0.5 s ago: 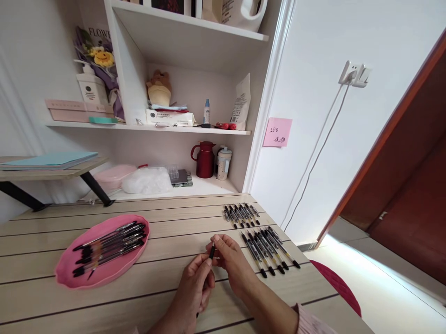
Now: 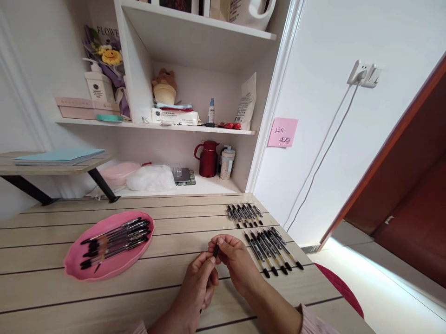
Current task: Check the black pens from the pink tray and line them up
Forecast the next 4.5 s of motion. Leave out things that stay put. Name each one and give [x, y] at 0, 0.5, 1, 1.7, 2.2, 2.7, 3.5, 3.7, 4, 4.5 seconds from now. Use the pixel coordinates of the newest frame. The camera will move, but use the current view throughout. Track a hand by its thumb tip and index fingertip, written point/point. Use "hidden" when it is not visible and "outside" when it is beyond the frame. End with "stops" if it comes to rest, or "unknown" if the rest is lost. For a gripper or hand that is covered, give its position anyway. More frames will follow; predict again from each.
black gel pen: [210, 272] [211, 270] [210, 271] [210, 269] [210, 269] [209, 271] [201, 269] [198, 263] [197, 257] [226, 215]
left hand: [218, 258]/[219, 265] [218, 258]/[221, 262] [216, 259]/[219, 261] [215, 258]/[219, 261] [214, 258]/[219, 263] [215, 258]/[219, 263] [204, 249]/[208, 252] [199, 246]/[202, 245] [195, 243]/[199, 241] [197, 243]/[205, 242]
right hand: [218, 239]/[214, 247] [222, 236]/[218, 238] [231, 234]/[230, 236] [232, 235]/[229, 235] [238, 228]/[238, 228] [233, 223]/[235, 223] [221, 253]/[223, 262] [201, 282]/[205, 283] [198, 269]/[201, 274] [233, 227]/[232, 226]

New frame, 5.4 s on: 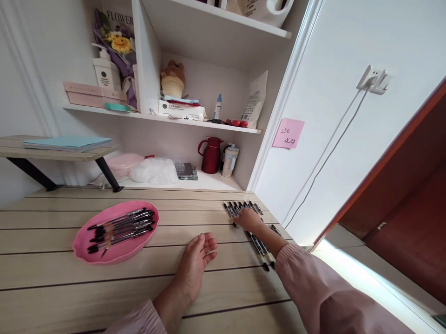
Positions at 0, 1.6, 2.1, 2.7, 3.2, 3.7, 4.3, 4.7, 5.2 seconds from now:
black gel pen: hidden hidden hidden [224, 271] [225, 275] [216, 273] [214, 264] stops
clear pen cap with black clip: hidden hidden hidden [230, 242] [234, 241] [239, 233] hidden hidden hidden
left hand: [205, 235]/[211, 235] [136, 229]/[137, 235] unknown
right hand: [239, 217]/[241, 220] [216, 269]/[214, 279] [217, 270]/[216, 280] [232, 241]/[232, 251] [238, 236]/[235, 246] [239, 234]/[238, 235] [234, 217]/[233, 216] [224, 208]/[227, 204] [232, 209]/[231, 204]

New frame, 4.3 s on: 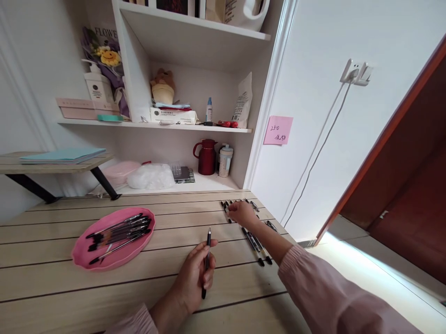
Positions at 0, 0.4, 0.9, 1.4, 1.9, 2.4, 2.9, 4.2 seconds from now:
right hand: [228, 217]/[227, 215] [219, 209]/[222, 205] [227, 208]/[227, 204] [224, 213]/[226, 210] [216, 210]/[217, 217] [207, 230]/[211, 240] [210, 229]/[208, 239] [209, 230]/[208, 239]

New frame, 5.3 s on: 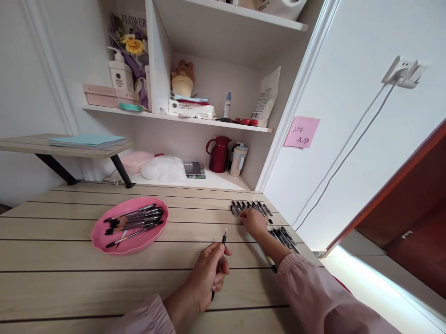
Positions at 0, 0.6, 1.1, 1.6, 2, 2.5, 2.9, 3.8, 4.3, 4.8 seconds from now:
black gel pen: [219, 264] [219, 262] [218, 262] [206, 242] [218, 216] [227, 211] [228, 211] stops
left hand: [224, 245]/[229, 255] [226, 245]/[229, 255] [222, 243]/[227, 252] [206, 232]/[206, 229] [204, 229]/[208, 227] [207, 231]/[213, 231] stops
right hand: [243, 219]/[240, 218] [238, 217]/[237, 218] [241, 218]/[239, 220] [218, 266]/[221, 269] [232, 231]/[228, 232] [235, 223]/[234, 220] [235, 222]/[235, 219] [235, 240]/[233, 237] [240, 241]/[236, 230] [239, 239]/[235, 232]

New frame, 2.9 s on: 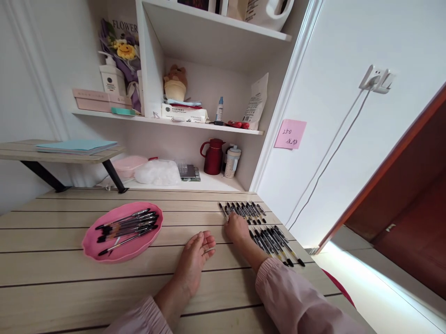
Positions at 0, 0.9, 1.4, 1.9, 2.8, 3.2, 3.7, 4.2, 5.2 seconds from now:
black gel pen: hidden hidden hidden hidden hidden hidden [204, 258] [231, 266] [227, 274]
clear pen cap with black clip: hidden hidden hidden hidden hidden hidden [218, 233] [242, 241] [266, 229]
left hand: [202, 233]/[209, 234] [204, 233]/[209, 234] [204, 234]/[209, 234] [205, 234]/[210, 234] [206, 234]/[207, 230] [138, 234]/[132, 240] [207, 252]/[202, 251] [241, 258]/[239, 266] [237, 259]/[238, 256]
right hand: [230, 224]/[230, 221] [231, 241]/[228, 239] [236, 242]/[231, 232] [235, 240]/[231, 233] [225, 286]/[214, 271] [223, 269]/[213, 263] [227, 251]/[221, 257] [237, 240]/[239, 254] [272, 236]/[267, 234]

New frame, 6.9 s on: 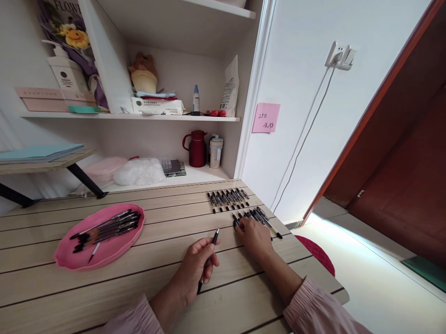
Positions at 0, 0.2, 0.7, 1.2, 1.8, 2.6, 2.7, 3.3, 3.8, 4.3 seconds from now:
right hand: [240, 227]/[242, 230] [238, 225]/[240, 232] [218, 225]/[217, 235] [219, 226]/[217, 235] [219, 228]/[216, 234] [231, 218]/[227, 217] [233, 217]/[231, 217] [238, 250]/[238, 254] [238, 245]/[236, 249] [247, 240]/[250, 245]

